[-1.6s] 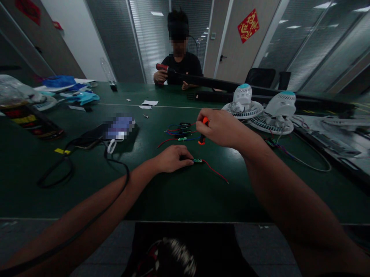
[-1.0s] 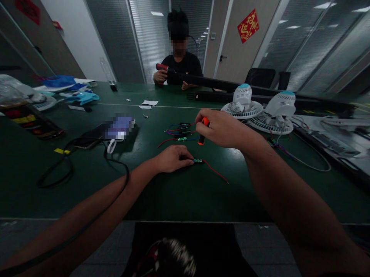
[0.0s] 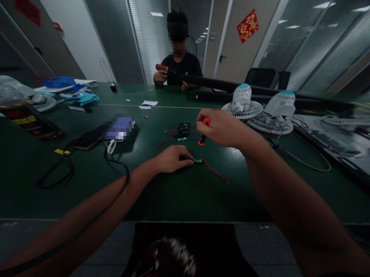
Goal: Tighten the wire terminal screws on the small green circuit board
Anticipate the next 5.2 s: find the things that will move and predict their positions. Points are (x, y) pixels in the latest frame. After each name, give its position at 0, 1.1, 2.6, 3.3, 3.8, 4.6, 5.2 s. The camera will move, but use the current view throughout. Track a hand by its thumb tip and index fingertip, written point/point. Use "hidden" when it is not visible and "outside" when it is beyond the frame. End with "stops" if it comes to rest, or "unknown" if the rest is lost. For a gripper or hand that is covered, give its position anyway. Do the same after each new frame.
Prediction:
right hand: (199, 123)/(197, 126) (193, 123)/(196, 127) (197, 128)/(195, 128) (185, 120)/(197, 131) (195, 125)/(194, 126) (195, 126)/(193, 127) (181, 124)/(196, 136)

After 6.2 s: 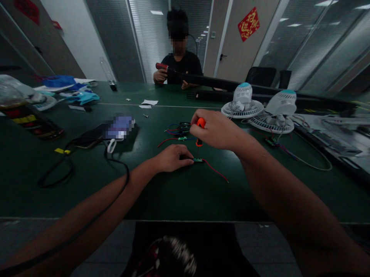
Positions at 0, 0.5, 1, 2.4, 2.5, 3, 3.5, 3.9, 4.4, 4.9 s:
left hand: (192, 162)/(193, 161) (193, 162)/(193, 161) (192, 162)/(193, 160) (192, 162)/(193, 161) (192, 162)/(193, 161) (192, 162)/(192, 161) (196, 156)/(198, 151) (201, 153)/(204, 153) (202, 154)/(203, 156) (193, 162)/(193, 160)
right hand: (193, 127)/(193, 127) (190, 128)/(192, 133) (182, 128)/(198, 136) (195, 135)/(196, 133) (195, 135)/(196, 134) (198, 133)/(203, 136) (197, 133)/(201, 136) (195, 133)/(201, 136) (189, 123)/(204, 127) (193, 122)/(200, 124)

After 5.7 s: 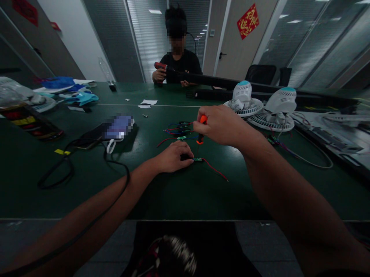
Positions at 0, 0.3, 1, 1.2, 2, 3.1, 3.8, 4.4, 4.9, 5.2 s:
right hand: (195, 124)/(199, 124) (192, 124)/(199, 125) (197, 121)/(198, 123) (197, 123)/(198, 123) (196, 124)/(197, 124) (196, 125)/(196, 126) (186, 117)/(198, 129) (195, 125)/(193, 126) (183, 122)/(197, 130) (194, 125)/(193, 125)

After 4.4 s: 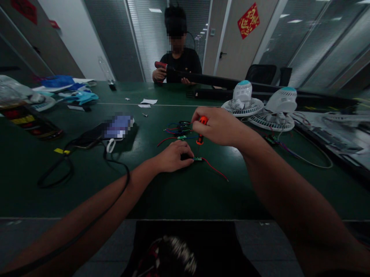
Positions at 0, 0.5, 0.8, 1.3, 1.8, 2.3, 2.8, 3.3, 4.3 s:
right hand: (196, 124)/(194, 126) (184, 121)/(197, 129) (194, 125)/(193, 125) (193, 127)/(192, 125) (181, 118)/(197, 132) (194, 125)/(193, 130) (192, 128)/(193, 131) (182, 120)/(197, 136) (188, 121)/(198, 126)

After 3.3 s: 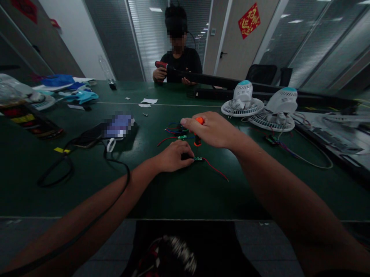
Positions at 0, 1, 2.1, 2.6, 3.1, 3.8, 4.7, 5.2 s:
right hand: (183, 120)/(197, 136) (189, 120)/(199, 126) (192, 122)/(197, 127) (195, 122)/(194, 123) (197, 124)/(193, 124) (186, 118)/(194, 125) (196, 125)/(190, 125) (185, 123)/(192, 126)

